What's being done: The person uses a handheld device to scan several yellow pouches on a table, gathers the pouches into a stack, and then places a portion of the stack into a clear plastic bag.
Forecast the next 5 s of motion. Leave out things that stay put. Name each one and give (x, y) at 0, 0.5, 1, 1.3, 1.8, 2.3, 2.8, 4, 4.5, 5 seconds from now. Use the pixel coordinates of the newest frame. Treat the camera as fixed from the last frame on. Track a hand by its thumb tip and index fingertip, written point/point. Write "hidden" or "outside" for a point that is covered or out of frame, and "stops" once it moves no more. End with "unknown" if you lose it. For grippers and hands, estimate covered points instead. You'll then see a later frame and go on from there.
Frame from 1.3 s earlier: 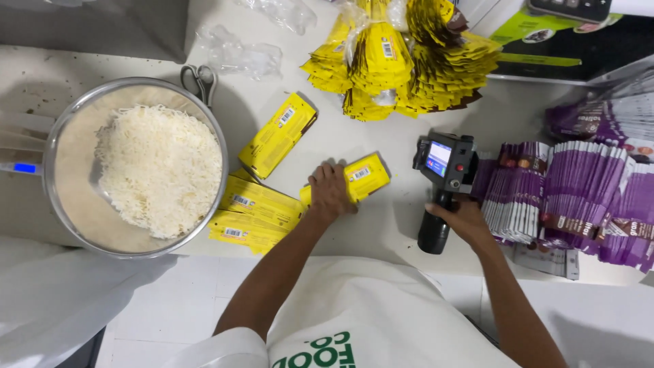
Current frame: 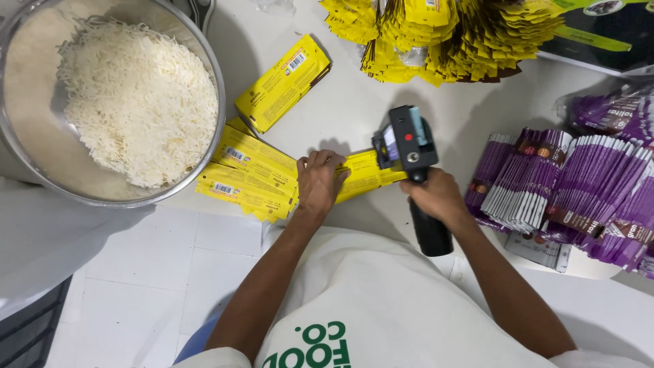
black handheld inkjet printer: (417, 169) (428, 169) (470, 164) (459, 165) (465, 170) (431, 167) (426, 150) (401, 172) (443, 162) (449, 162)
yellow pouch: (364, 170) (339, 128) (379, 161) (379, 161) (366, 158) (328, 123) (328, 123) hidden hidden hidden
yellow pouch: hidden hidden hidden hidden hidden (369, 166) (364, 158) (307, 124) stops
yellow pouch: hidden hidden hidden hidden hidden hidden hidden (359, 171) (354, 144) (352, 135)
left hand: (345, 173)/(343, 160) (316, 142)/(314, 137) (378, 164)/(361, 132) (460, 285)/(463, 245) (352, 157)/(343, 158) (341, 157)/(334, 141) (338, 159)/(337, 152) (349, 171)/(346, 161) (324, 155)/(323, 153) (320, 151)/(322, 146)
right hand: (398, 186)/(410, 188) (407, 189)/(415, 196) (434, 185)/(440, 194) (427, 187)/(432, 192) (433, 190)/(442, 190) (411, 186)/(420, 194) (412, 172)/(423, 173) (389, 191)/(398, 193) (417, 183)/(425, 189) (423, 180)/(434, 190)

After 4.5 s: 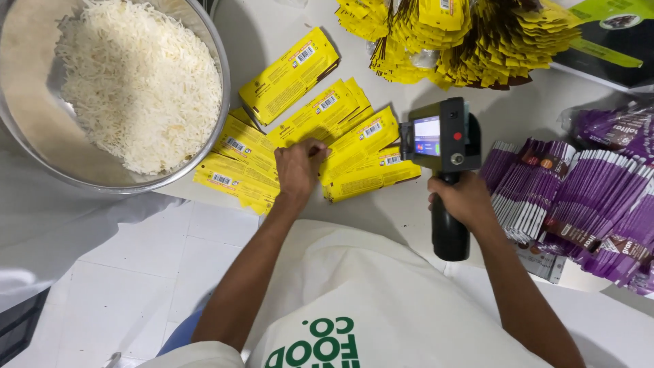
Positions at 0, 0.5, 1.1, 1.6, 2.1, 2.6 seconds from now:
black handheld inkjet printer: (447, 167) (453, 167) (431, 169) (444, 157) (409, 172) (423, 170)
yellow pouch: (358, 142) (356, 133) (321, 114) (321, 114) hidden hidden
yellow pouch: (373, 169) (373, 169) (370, 165) (372, 160) (314, 110) hidden
yellow pouch: hidden hidden hidden hidden (362, 167) (328, 114)
left hand: (326, 152)/(326, 149) (322, 147)/(324, 142) (355, 164)/(357, 153) (350, 158)/(354, 150) (353, 168)/(350, 160) (347, 162)/(349, 150)
right hand: (419, 187)/(426, 192) (426, 184)/(436, 194) (411, 190)/(420, 197) (424, 177)/(431, 180) (393, 192)/(402, 195) (412, 189)/(410, 194)

